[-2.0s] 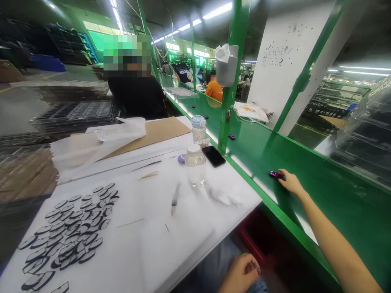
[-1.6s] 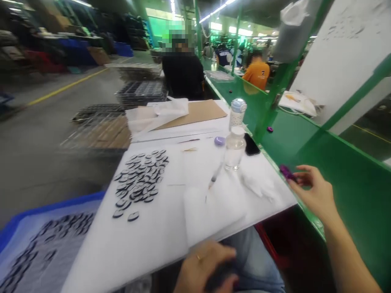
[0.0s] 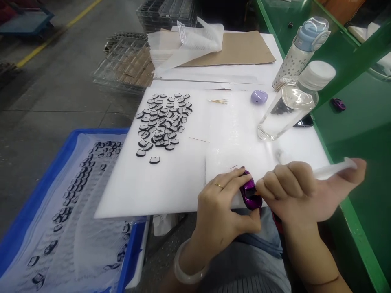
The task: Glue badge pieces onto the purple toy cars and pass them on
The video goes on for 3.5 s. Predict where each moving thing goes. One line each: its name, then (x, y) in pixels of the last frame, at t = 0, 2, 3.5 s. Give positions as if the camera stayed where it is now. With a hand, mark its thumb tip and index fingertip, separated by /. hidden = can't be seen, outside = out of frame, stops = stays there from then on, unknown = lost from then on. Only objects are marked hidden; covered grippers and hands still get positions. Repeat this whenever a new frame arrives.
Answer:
glue syringe: (315, 175) (327, 192) (323, 133)
right hand: outside/(314, 194) (324, 222)/(312, 210) (312, 125)/(286, 163)

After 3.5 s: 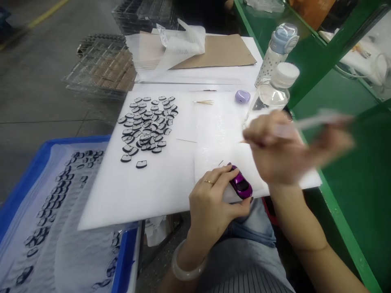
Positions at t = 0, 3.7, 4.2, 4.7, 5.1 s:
purple toy car: (240, 183) (233, 176) stops
glue syringe: (293, 126) (244, 132) stops
white wiping cloth: hidden hidden (282, 84) (280, 152) (285, 158)
clear bottle with white cap: (272, 96) hidden (260, 112) (268, 104) (268, 104)
small black-edged window piece: hidden (109, 232) (136, 209) (174, 177) (175, 176)
left hand: (240, 192)/(238, 174) (109, 229)/(109, 230) (115, 194)/(127, 183) (176, 181)/(174, 173) (171, 178)/(178, 172)

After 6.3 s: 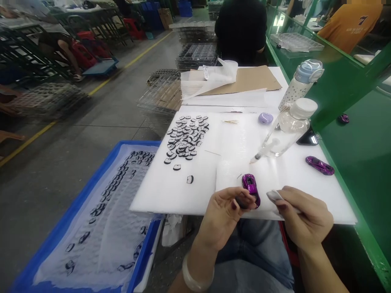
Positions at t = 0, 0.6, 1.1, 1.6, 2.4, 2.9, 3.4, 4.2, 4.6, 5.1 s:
purple toy car: (250, 190) (250, 190) (250, 190) (251, 191) (250, 188) (251, 191) (251, 189) (242, 204) (244, 209) (250, 211)
glue syringe: (265, 149) (265, 149) (265, 149) (265, 149) (265, 149) (265, 149) (265, 149) (265, 149) (299, 148) (295, 166)
white wiping cloth: (276, 198) (246, 203) (264, 190) (264, 190) (256, 196) (295, 164) (286, 171) stops
small black-edged window piece: (243, 202) (238, 205) (253, 196) (251, 193) (252, 195) (252, 196) hidden hidden (245, 201) (247, 203)
left hand: (241, 201)/(248, 195) (246, 206)/(248, 196) (254, 201)/(256, 192) (246, 196)/(251, 185) (247, 203)/(250, 183) (250, 204)/(251, 192) (241, 196)/(263, 192) (250, 210)/(242, 195) (242, 225)/(248, 205) (258, 227)/(252, 204)
right hand: (274, 201)/(270, 199) (261, 215)/(250, 208) (264, 192)/(260, 191) (259, 195)/(259, 192) (259, 203)/(252, 197) (294, 168)/(292, 159) (265, 204)/(261, 204) (261, 166)/(263, 157) (268, 156)/(264, 152) unknown

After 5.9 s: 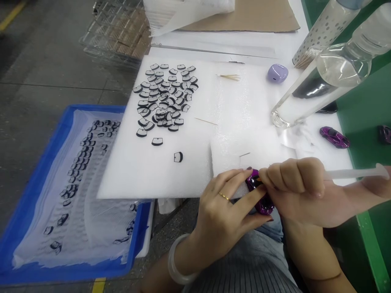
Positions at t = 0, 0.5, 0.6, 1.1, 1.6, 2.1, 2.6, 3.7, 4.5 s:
purple toy car: (260, 193) (261, 192) (260, 192) (259, 177) (257, 175) (257, 175) (257, 175) (252, 171) (252, 166)
glue syringe: (330, 174) (361, 147) (300, 118) (301, 124) stops
small black-edged window piece: (257, 184) (258, 184) (257, 183) (257, 170) (256, 169) (256, 169) (256, 169) hidden hidden
short wooden toothpick: (275, 164) (275, 164) (275, 164) (275, 175) (274, 191) (267, 197) (263, 193) (251, 162) (249, 161)
left hand: (275, 213)/(264, 187) (275, 214)/(265, 190) (274, 213)/(265, 189) (269, 201)/(268, 187) (266, 191)/(280, 196) (256, 196)/(269, 201) (251, 197)/(263, 196) (238, 175)/(246, 169) (240, 176)/(248, 166)
right hand: outside/(320, 192) (343, 125)/(301, 157) (360, 96)/(295, 131) (277, 165)/(273, 166) (282, 185)/(278, 189) (269, 194)/(272, 196) (267, 191)/(267, 193) (259, 161)/(258, 166) (265, 159)/(264, 155)

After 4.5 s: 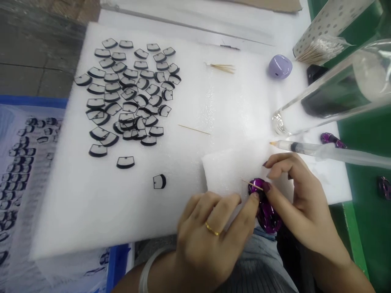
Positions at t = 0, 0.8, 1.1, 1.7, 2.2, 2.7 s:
purple toy car: (265, 205) outside stops
purple toy car: (385, 188) outside outside (270, 225) (278, 225) (275, 221)
glue syringe: (330, 152) (330, 152) (330, 152) (307, 156) outside outside
left hand: (245, 208)/(256, 198) (235, 211)/(248, 208) (249, 218)/(260, 218) (269, 233)/(282, 217) (284, 237)/(287, 213) (283, 236)/(285, 211)
right hand: (274, 185)/(274, 182) (378, 193)/(388, 193) outside (301, 163)/(298, 151) unknown

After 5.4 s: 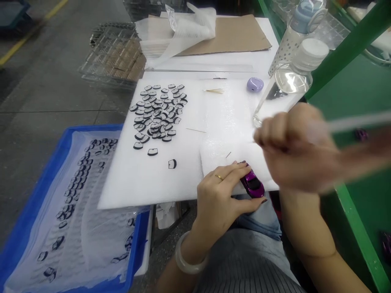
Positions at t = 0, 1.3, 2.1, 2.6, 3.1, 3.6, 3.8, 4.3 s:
purple toy car: (251, 182) (244, 168) stops
glue syringe: (333, 126) (262, 123) stops
white wiping cloth: hidden (382, 85) (362, 85) outside (231, 171) (253, 183) (272, 163) (259, 173)
clear bottle with white cap: (287, 85) (287, 85) (309, 91) (295, 83) stops
small black-edged window piece: (172, 164) (170, 162) (160, 165) (232, 178) (222, 178) (235, 178) (237, 181) (248, 171)
left hand: (261, 193)/(252, 171) (172, 162)/(169, 164) (157, 161)/(161, 163) (226, 178)/(239, 168) (230, 180)/(237, 173) (232, 181)/(238, 171) (241, 184)/(238, 174) (242, 177)/(245, 166)
right hand: (273, 119)/(261, 153) outside/(390, 66) (371, 67)/(358, 72) outside (246, 179)/(232, 177) (259, 186)/(248, 183) (276, 167)/(270, 168) (256, 175)/(253, 176)

